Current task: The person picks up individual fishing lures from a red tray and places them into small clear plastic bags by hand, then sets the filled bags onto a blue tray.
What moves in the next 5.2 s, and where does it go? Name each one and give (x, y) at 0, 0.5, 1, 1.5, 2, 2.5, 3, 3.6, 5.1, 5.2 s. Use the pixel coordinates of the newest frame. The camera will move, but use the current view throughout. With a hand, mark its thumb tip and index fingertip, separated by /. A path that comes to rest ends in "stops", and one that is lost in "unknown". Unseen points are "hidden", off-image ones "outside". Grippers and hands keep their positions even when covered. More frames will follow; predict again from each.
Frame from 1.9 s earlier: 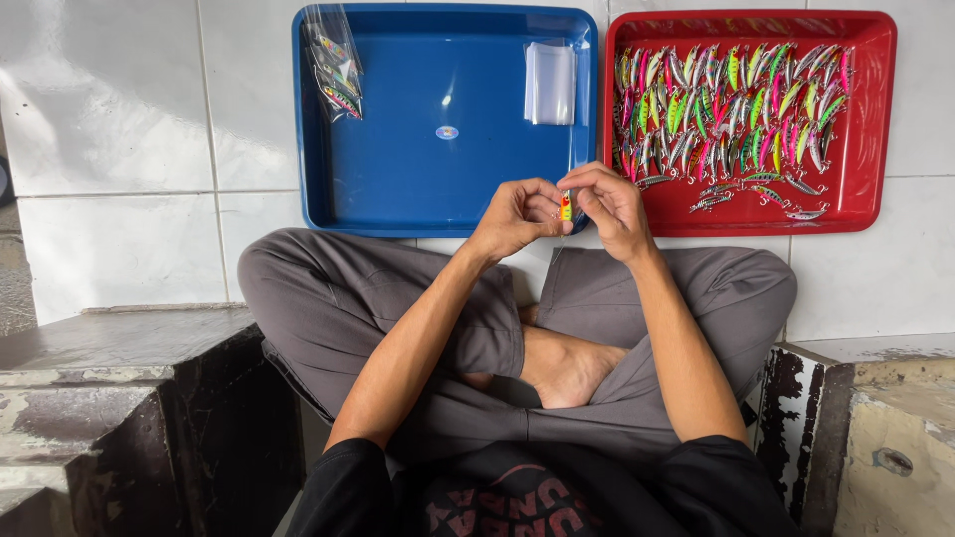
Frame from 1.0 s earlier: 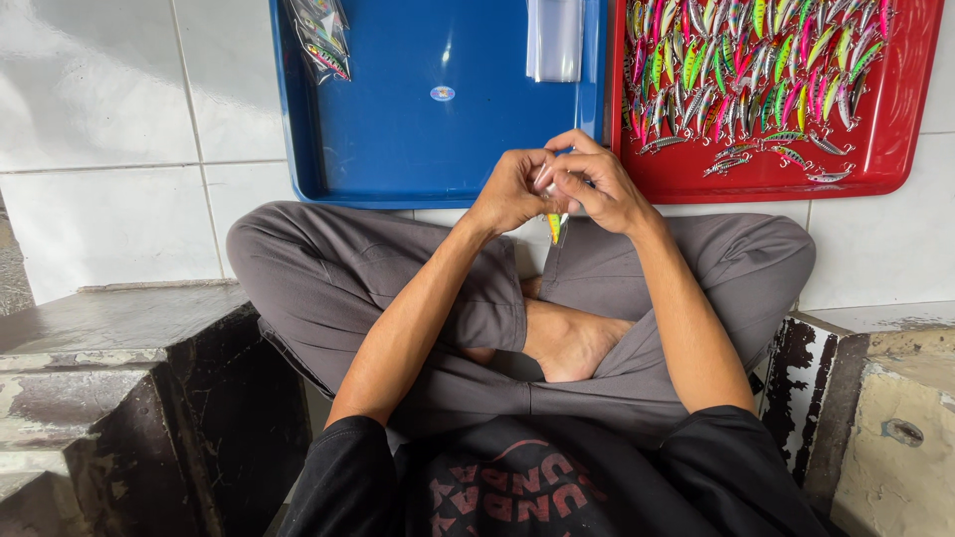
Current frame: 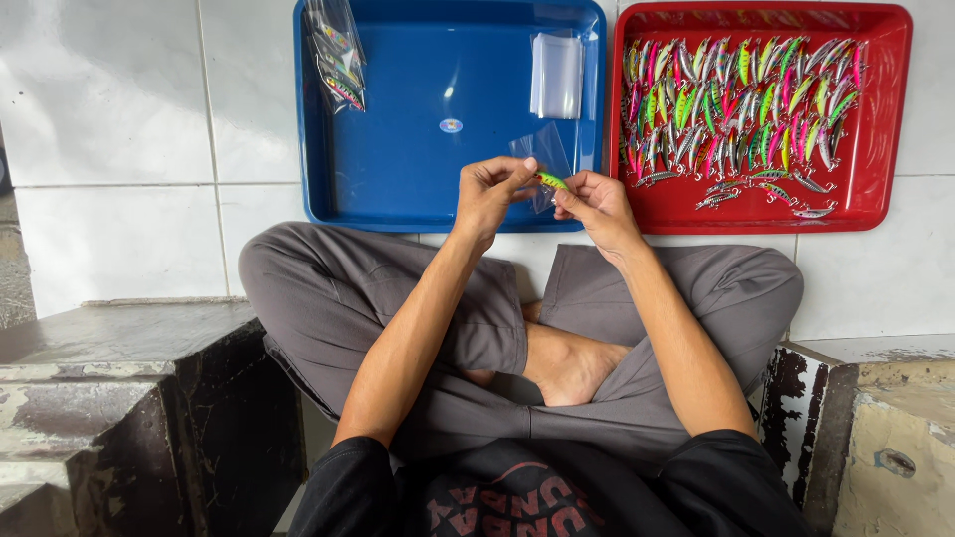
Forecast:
yellow-green fishing lure: (552, 182) (560, 186) (549, 196) (557, 207) (509, 175) (392, 152) (349, 120) stops
small clear plastic bag: (543, 164) (549, 169) (548, 176) (556, 185) (519, 159) (392, 123) (347, 99) stops
small clear plastic bag: hidden hidden hidden hidden hidden hidden hidden hidden (523, 196) (542, 205)
left hand: (542, 159)/(540, 166) (548, 167)/(534, 174) (544, 167)/(534, 155) (552, 181)/(543, 168) (481, 149)/(480, 131) (341, 127)/(302, 108) (218, 128)/(214, 129) (240, 120)/(247, 121) (546, 207)/(550, 195) (549, 216)/(552, 208)
right hand: (556, 189)/(556, 190) (540, 197)/(536, 204) (558, 180)/(558, 182) (552, 189)/(565, 189) (517, 161)/(524, 155) (398, 136)/(406, 131) (341, 107)/(347, 105) (357, 120)/(369, 97) (530, 195)/(526, 192) (557, 202)/(553, 179)

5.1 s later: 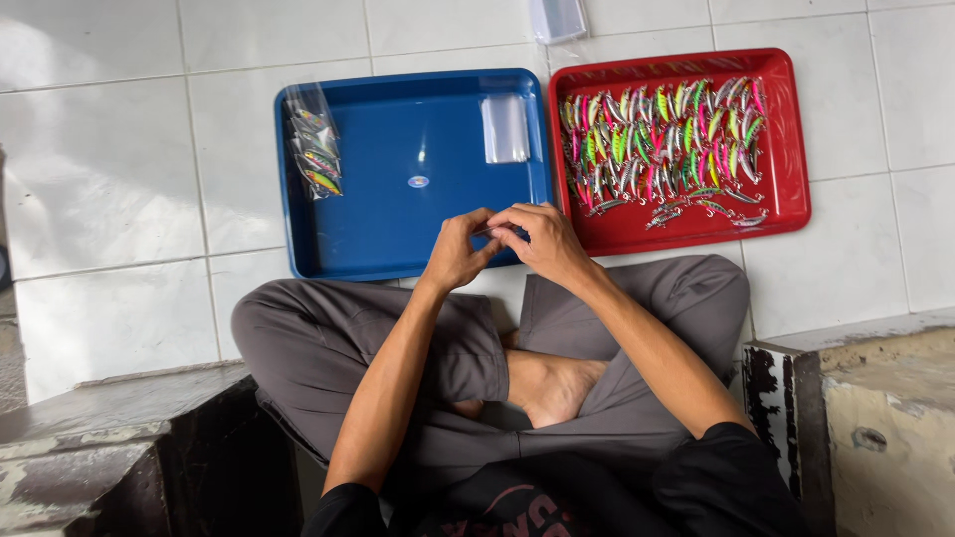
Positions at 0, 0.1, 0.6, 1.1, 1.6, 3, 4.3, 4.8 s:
silver lure with red head: (606, 206) (606, 206) (607, 208) (601, 227) (599, 216) (541, 198) (537, 210) (530, 215)
small clear plastic bag: (486, 233) (505, 238) (497, 238) (492, 233) (506, 239) (511, 229) (510, 227) (506, 235)
left hand: (508, 240)/(510, 230) (512, 248)/(515, 241) (505, 236)/(495, 219) (503, 233)/(495, 216) (504, 242)/(500, 226) (508, 238)/(503, 220) (510, 240)/(505, 222) (512, 240)/(512, 223)
right hand: (492, 231)/(488, 228) (516, 234)/(510, 215) (617, 207)/(611, 203) (608, 228)/(606, 226) (604, 231)/(602, 214) (532, 207)/(543, 195) (530, 218)/(536, 212) (524, 218)/(532, 211)

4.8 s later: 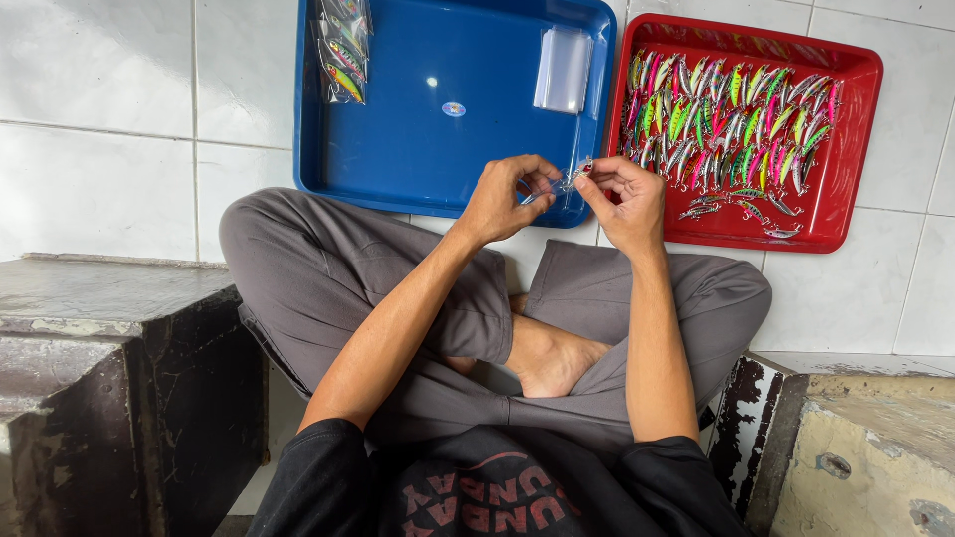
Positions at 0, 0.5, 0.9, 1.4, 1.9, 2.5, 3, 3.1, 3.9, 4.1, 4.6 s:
silver lure with red head: (579, 175) (576, 174) (574, 175) (575, 177) (573, 181) (572, 180) (568, 182) (569, 194) (555, 206) (550, 212) (546, 209)
left hand: (554, 198)/(559, 179) (563, 196)/(561, 186) (563, 193)/(562, 187) (563, 197)/(564, 189) (561, 201)/(563, 189) (561, 196)/(565, 188) (564, 202)/(569, 200) (565, 200)/(568, 198) (559, 185)/(563, 187) (560, 185)/(563, 185) (560, 190)/(558, 164)
right hand: (575, 177)/(583, 170) (571, 175)/(577, 170) (571, 177)/(575, 170) (573, 178)/(577, 171) (572, 181)/(578, 176) (571, 180)/(576, 170) (569, 175)/(564, 155) (569, 170)/(562, 163) (567, 177)/(555, 178) (560, 181)/(549, 182) (559, 184)/(566, 139)

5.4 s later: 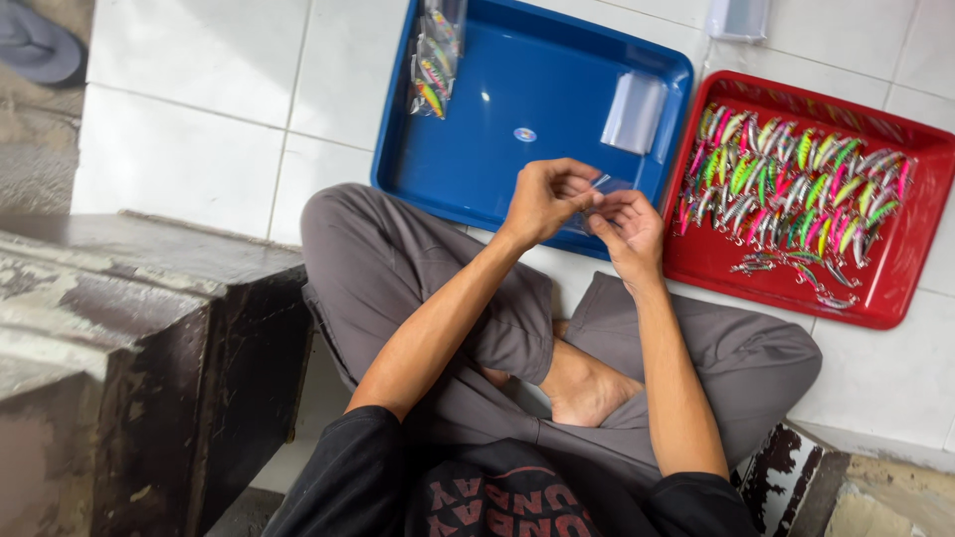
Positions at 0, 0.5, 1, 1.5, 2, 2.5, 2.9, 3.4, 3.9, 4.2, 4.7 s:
silver lure with red head: (585, 221) (583, 212) (538, 168) (483, 119) (427, 114) stops
small clear plastic bag: (597, 203) (599, 191) (549, 142) (495, 101) (434, 100) stops
silver striped fishing lure: (754, 267) (754, 267) (754, 267) (754, 267) (754, 267) (754, 267) (754, 267) (754, 267) (754, 267) (742, 274) (717, 266)
small clear plastic bag: hidden hidden hidden hidden hidden hidden (647, 125) (612, 213) (607, 213) (607, 215) (610, 225)
left hand: (599, 200)/(599, 178) (592, 183)/(591, 173) (536, 140)/(533, 128) (491, 108)/(441, 68) (588, 199)/(587, 181) (585, 178)/(573, 166) (605, 207)/(598, 193) (616, 229)/(626, 212) (612, 216)/(616, 212) (611, 215)/(616, 212) (616, 226)/(612, 209)
right hand: (588, 214)/(604, 199) (595, 202)/(608, 196) (547, 150)/(547, 152) (488, 126)/(497, 116) (431, 122)/(447, 103) (608, 158)/(615, 111) (631, 157)/(629, 147) (622, 207)/(621, 206) (771, 281)/(764, 276) (749, 283)/(750, 279) (714, 278)/(717, 263)

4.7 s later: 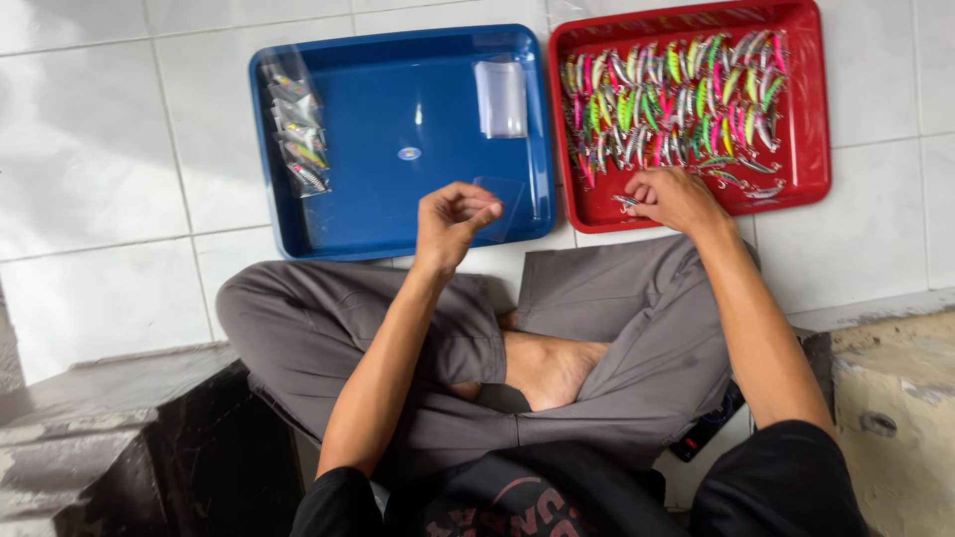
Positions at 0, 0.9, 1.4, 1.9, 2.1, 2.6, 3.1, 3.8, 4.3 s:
silver striped fishing lure: (630, 201) (617, 149) (532, 164) (536, 167) (539, 167) (538, 168) (533, 171) (530, 186) (521, 199)
left hand: (502, 207)/(493, 193) (517, 220)/(503, 201) (513, 213)/(501, 193) (508, 212)/(499, 194) (509, 212)/(500, 196) (510, 212)/(501, 195) (509, 214)/(502, 196) (514, 216)/(507, 199) (518, 214)/(516, 207)
right hand: (632, 213)/(629, 198) (609, 163)/(621, 143) (525, 174)/(537, 157) (532, 175)/(543, 155) (533, 176)/(543, 159) (535, 176)/(545, 159) (527, 179)/(538, 166) (529, 192)/(537, 180) (520, 199)/(527, 186)

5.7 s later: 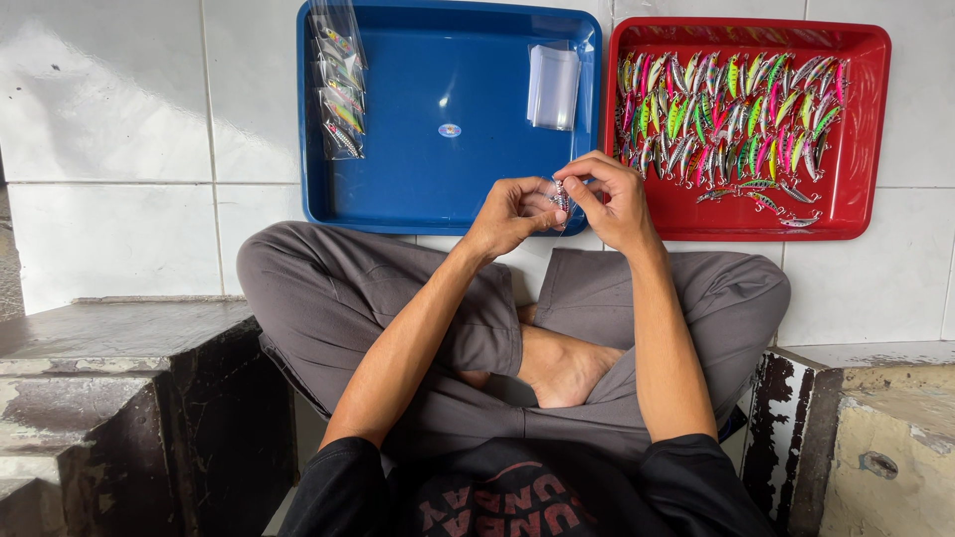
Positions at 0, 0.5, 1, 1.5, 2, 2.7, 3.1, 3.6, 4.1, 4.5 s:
silver striped fishing lure: (561, 197) (556, 206) (553, 232) (545, 225) (522, 197) (527, 180) (524, 206) (533, 197) (540, 196) (524, 191)
small clear plastic bag: (554, 207) (554, 213) (553, 225) (550, 211) (521, 179) (524, 161) (529, 185) (537, 177) (542, 169) (529, 171)
left hand: (570, 219)/(570, 198) (567, 216)/(560, 203) (570, 217)/(564, 202) (559, 203)/(560, 182) (530, 166)/(519, 168) (520, 160)/(510, 149) (535, 183)/(526, 164) (533, 174)/(530, 170) (545, 175)/(533, 171) (528, 166)/(521, 168)
right hand: (564, 175)/(557, 177) (558, 171)/(548, 183) (553, 176)/(544, 205) (554, 185)/(550, 159) (524, 189)/(526, 189) (506, 195)/(517, 172) (529, 181)/(532, 176) (536, 177)/(544, 170) (540, 172)/(549, 166) (531, 174)/(537, 168)

